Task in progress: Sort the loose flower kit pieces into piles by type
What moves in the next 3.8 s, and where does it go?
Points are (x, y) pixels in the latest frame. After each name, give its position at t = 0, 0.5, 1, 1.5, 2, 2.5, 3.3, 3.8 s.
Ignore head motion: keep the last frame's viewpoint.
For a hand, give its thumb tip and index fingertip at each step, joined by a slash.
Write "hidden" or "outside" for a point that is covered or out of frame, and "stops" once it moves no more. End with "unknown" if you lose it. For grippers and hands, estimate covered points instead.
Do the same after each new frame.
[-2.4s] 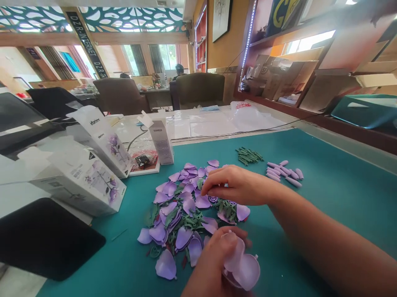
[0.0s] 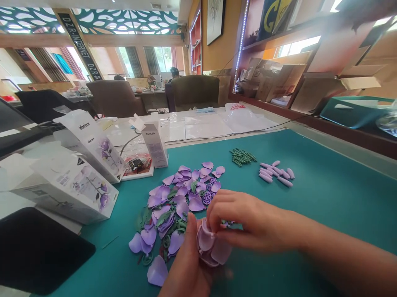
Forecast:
bunch of pale lilac petals: (212, 244) (220, 248) (249, 252) (302, 190) (324, 177) (326, 177) (314, 180) (307, 181)
left hand: (195, 211)/(218, 225) (218, 227)/(220, 224) (253, 235)/(241, 229) (314, 183)/(309, 180) (344, 173)/(332, 167) (347, 173)/(335, 166) (330, 165)/(321, 160) unknown
right hand: (218, 233)/(216, 239) (233, 183)/(232, 186) (288, 169)/(284, 172) (339, 173)/(308, 173) (356, 169)/(330, 169) (349, 169)/(327, 168) (315, 184)/(309, 179) (315, 185)/(308, 181)

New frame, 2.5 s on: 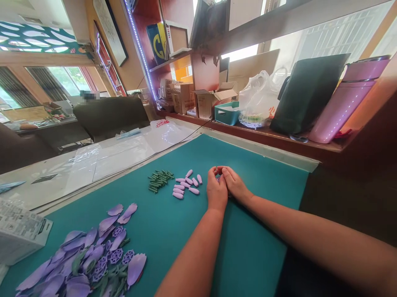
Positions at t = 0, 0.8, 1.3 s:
bunch of pale lilac petals: (221, 176) (215, 182) (211, 185)
left hand: (223, 172)/(219, 167) (214, 169)/(211, 165) unknown
right hand: (222, 169)/(216, 170) (213, 188)/(209, 184) (213, 188)/(210, 186)

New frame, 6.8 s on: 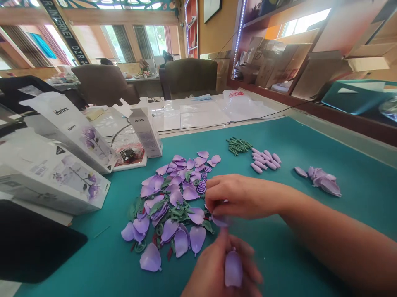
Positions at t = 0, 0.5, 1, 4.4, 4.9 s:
left hand: (230, 220)/(250, 250) (259, 258)/(277, 294) (273, 277)/outside unknown
right hand: (214, 215)/(215, 220) (193, 231)/(190, 237) (185, 243)/(193, 244) (311, 152)/(306, 153) (297, 165)/(292, 164)

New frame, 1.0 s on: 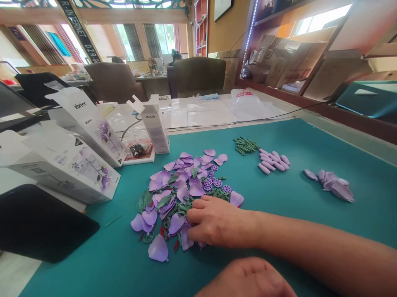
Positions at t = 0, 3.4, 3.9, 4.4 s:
right hand: (192, 236)/(199, 238) (323, 154)/(317, 155) (307, 167)/(301, 167) (288, 164)/(283, 162)

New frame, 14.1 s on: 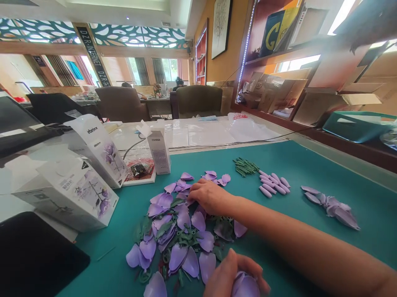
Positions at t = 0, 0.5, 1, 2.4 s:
right hand: (197, 200)/(189, 204) (196, 200)/(195, 201) (204, 195)/(199, 195) (189, 188)/(191, 191)

